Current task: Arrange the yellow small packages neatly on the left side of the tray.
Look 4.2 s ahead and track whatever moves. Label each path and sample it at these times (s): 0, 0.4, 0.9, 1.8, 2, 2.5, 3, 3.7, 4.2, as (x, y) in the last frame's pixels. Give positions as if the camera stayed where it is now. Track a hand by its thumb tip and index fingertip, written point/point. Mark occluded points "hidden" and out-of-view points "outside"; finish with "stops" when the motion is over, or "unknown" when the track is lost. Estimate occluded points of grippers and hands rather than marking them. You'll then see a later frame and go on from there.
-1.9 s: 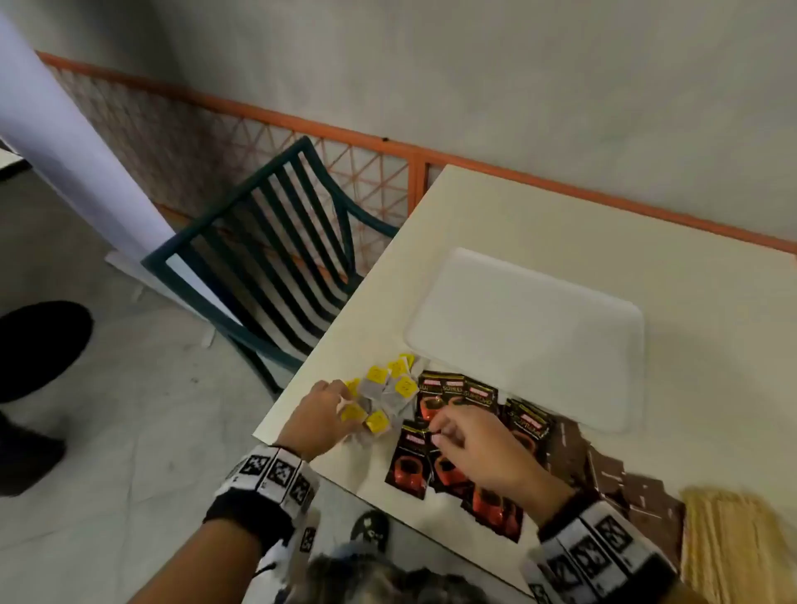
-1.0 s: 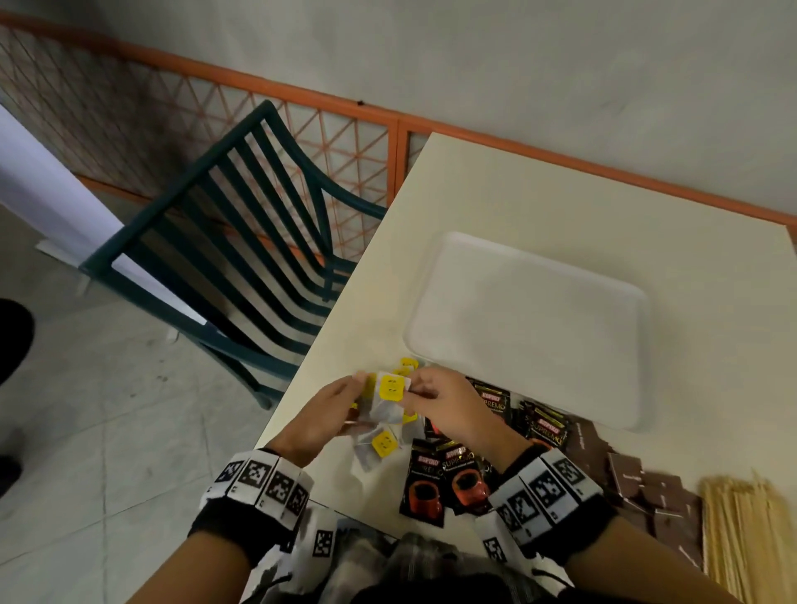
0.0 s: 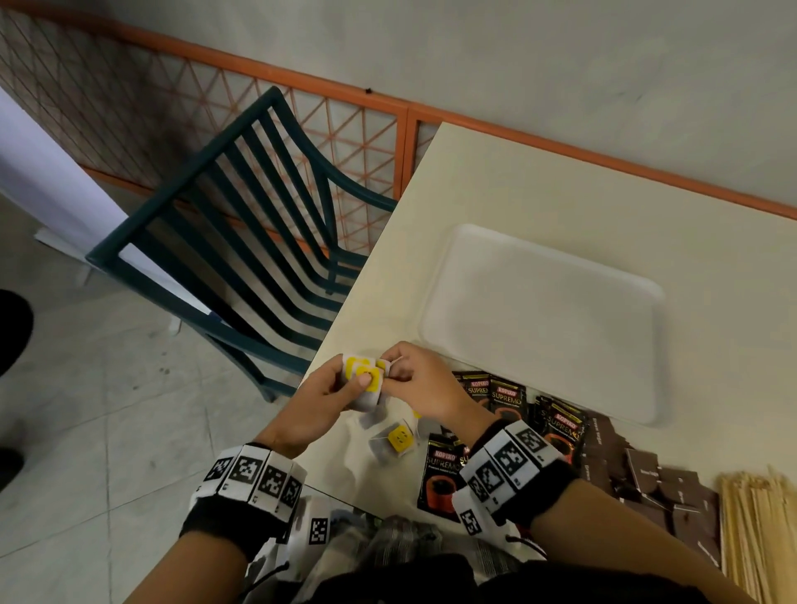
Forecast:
tea bag with yellow tag: hidden hidden hidden hidden hidden hidden (526, 317) (475, 237) (470, 235)
left hand: (367, 374)/(377, 368) (336, 377)/(338, 375) (362, 396)/(348, 405) (398, 392)/(391, 397) (394, 381)/(388, 385) (483, 336)/(509, 364) (495, 314)/(507, 325) (410, 260)/(424, 261) (414, 258)/(425, 261)
right hand: (371, 382)/(378, 370) (388, 447)/(398, 414) (398, 422)/(390, 406) (457, 381)/(460, 384) (465, 377)/(468, 377) (502, 361)/(513, 351) (526, 324)/(524, 321) (479, 241)/(487, 237) (471, 236)/(479, 239)

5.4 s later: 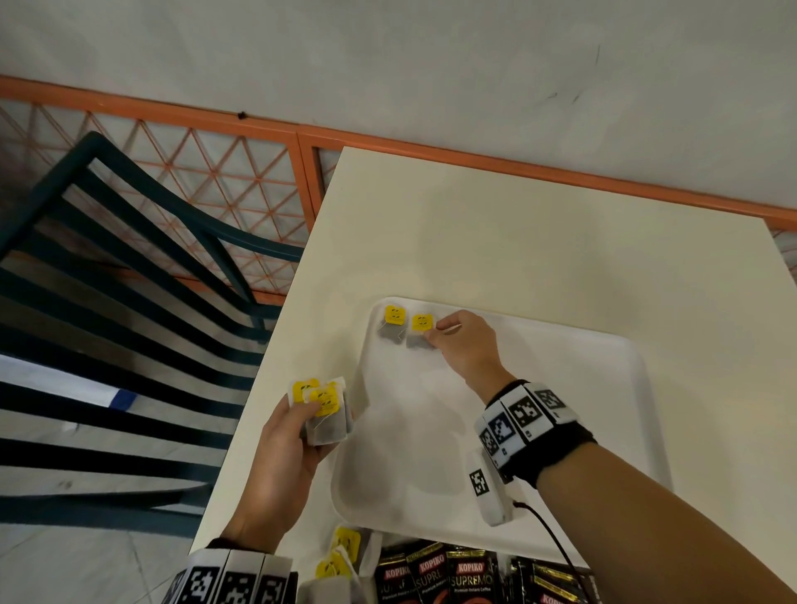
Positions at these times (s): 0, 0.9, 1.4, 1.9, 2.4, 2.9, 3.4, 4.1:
tea bag with yellow tag: hidden (356, 393) (380, 374) (382, 362) stops
tea bag with yellow tag: hidden hidden hidden hidden (357, 400) (382, 394) (418, 366) (415, 366)
tea bag with yellow tag: hidden (320, 389) (307, 398) (308, 405) (333, 394) (321, 395) (315, 403) (338, 402)
left hand: (321, 400)/(335, 379) (345, 382)/(349, 365) (320, 386)/(332, 371) (321, 404)/(333, 386) (342, 396)/(354, 380) (331, 402)/(344, 386) (325, 407)/(332, 386) (348, 412)/(358, 389)
right hand: (425, 327)/(436, 325) (372, 370)/(384, 386) (381, 384)/(387, 387) (384, 369)/(395, 372) (365, 366)/(369, 383) (398, 391)/(394, 388) (424, 366)/(430, 369) (384, 389)/(385, 388)

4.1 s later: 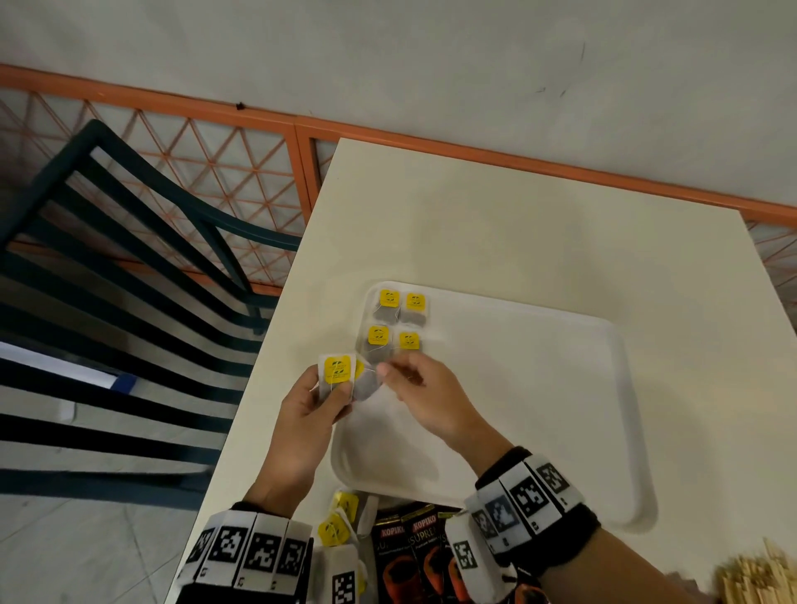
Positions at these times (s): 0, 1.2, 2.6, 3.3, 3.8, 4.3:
tea bag with yellow tag: (337, 376) (336, 392) (400, 389) stops
tea bag with yellow tag: (346, 506) (346, 506) (347, 510) (357, 514) (416, 501) (410, 519)
tea bag with yellow tag: hidden (355, 583) (355, 583) (355, 583) outside outside
tea bag with yellow tag: (335, 532) (335, 532) (335, 529) (314, 568) hidden hidden
left hand: (347, 384)/(356, 363) (335, 405)/(339, 392) (347, 554)/(322, 514) (310, 574)/(315, 569) (361, 598)/(362, 583) outside
right hand: (381, 364)/(382, 363) (363, 378)/(373, 382) (363, 514)/(356, 508) (353, 522)/(361, 507) (413, 510)/(405, 504) (407, 523)/(403, 511)

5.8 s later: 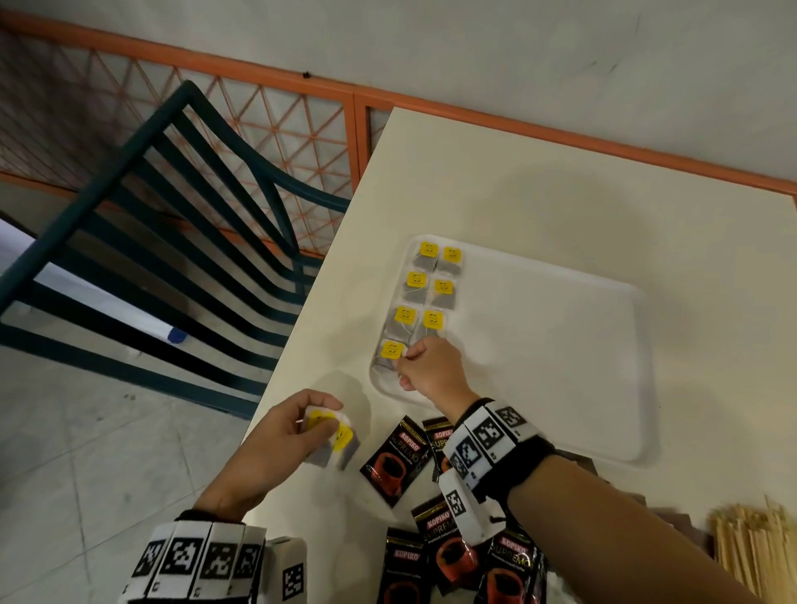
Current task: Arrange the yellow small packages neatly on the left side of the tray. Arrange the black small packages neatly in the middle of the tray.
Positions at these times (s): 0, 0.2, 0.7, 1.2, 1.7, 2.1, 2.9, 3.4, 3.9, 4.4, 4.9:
tea bag with yellow tag: (342, 442) (360, 416) (397, 390) (423, 361) (422, 354) stops
tea bag with yellow tag: (320, 430) (334, 410) (373, 378) (373, 386) (398, 370) (406, 373) stops
bunch of black coffee sachets: hidden hidden hidden hidden hidden hidden (451, 549) (442, 533) (320, 535) (330, 507) (324, 480)
left hand: (335, 418)/(343, 406) (345, 396)/(350, 383) (383, 369)/(387, 358) (375, 377)/(383, 367) (389, 368)/(388, 358) (376, 402)/(381, 399) (453, 536)/(425, 501) (447, 529)/(447, 502) (317, 512)/(336, 516) (340, 522)/(349, 493) (327, 478)/(339, 471)
right hand: (396, 360)/(406, 360) (398, 355)/(410, 350) (398, 398)/(398, 384) (425, 364)/(432, 363) (417, 357)/(414, 368) (405, 382)/(419, 378) (490, 518)/(493, 504) (439, 537)/(440, 517) outside/(386, 535) (354, 490)/(356, 442) outside/(343, 532)

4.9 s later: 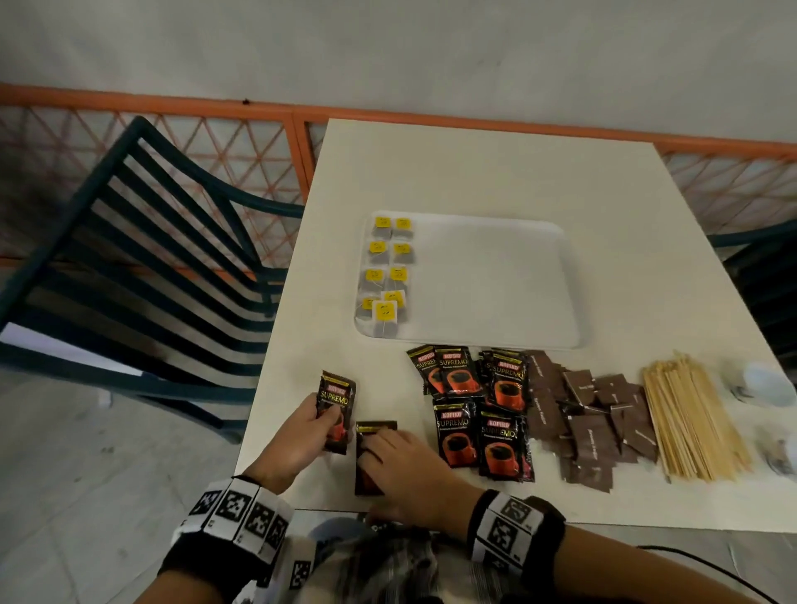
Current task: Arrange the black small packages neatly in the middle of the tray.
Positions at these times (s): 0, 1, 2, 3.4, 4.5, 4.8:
bunch of black coffee sachets: (334, 411) (370, 394) (392, 365) (465, 343) (417, 273) (396, 257)
black coffee sachet: hidden hidden hidden (492, 342) (467, 269) (450, 253)
left hand: (336, 404)/(345, 400) (377, 376)/(388, 373) (365, 328)/(417, 349) (465, 323)/(479, 327) (447, 269)/(445, 266) (415, 251)/(420, 255)
right hand: (366, 507)/(358, 449) (419, 375)/(444, 355) (408, 372)/(394, 350) (483, 337)/(476, 326) (469, 272)/(467, 280) (449, 255)/(451, 257)

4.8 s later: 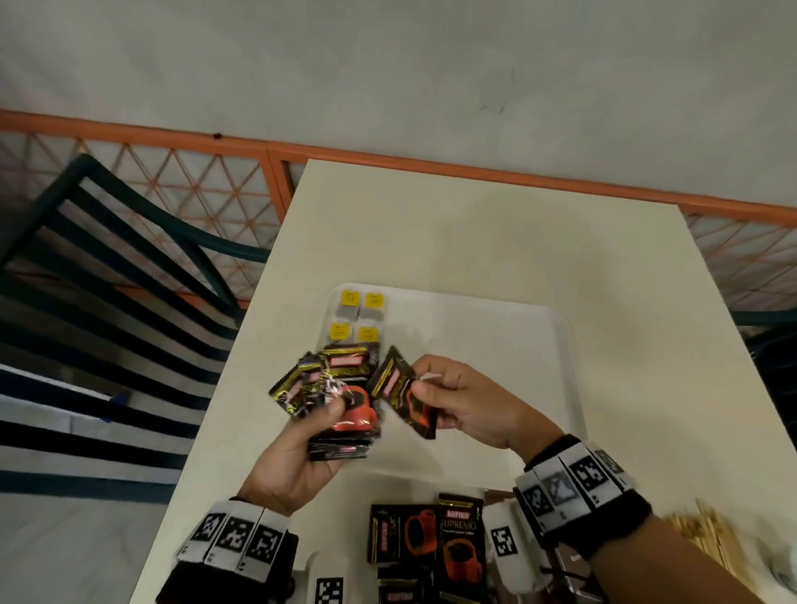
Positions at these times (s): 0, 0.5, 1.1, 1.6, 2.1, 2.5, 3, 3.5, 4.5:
bunch of black coffee sachets: (330, 399) (292, 366) (300, 376) (309, 370) (327, 347) (320, 351) (319, 351) (321, 351) (304, 351)
black coffee sachet: (405, 392) (409, 300) (402, 299) (404, 295) (403, 280) stops
black coffee sachet: hidden (316, 362) (326, 373) (333, 367) (356, 339) (410, 310) (440, 303) (438, 304) (438, 291)
black coffee sachet: hidden hidden hidden hidden hidden (338, 348) (341, 345) (348, 347) (404, 310)
left hand: (344, 415)/(368, 385) (317, 381)/(317, 355) (321, 391)/(326, 361) (334, 393)/(335, 360) (358, 344)/(356, 333) (342, 345)/(341, 335) (333, 351)/(340, 330) (332, 361)/(347, 345) (333, 351)/(339, 335)
right hand: (408, 384)/(410, 388) (421, 315)/(427, 311) (413, 315)/(421, 311) (416, 306)/(428, 304) (363, 351)/(372, 340) (423, 323)/(416, 319) (454, 310)/(455, 306) (449, 308)/(459, 305) (413, 312)/(422, 305)

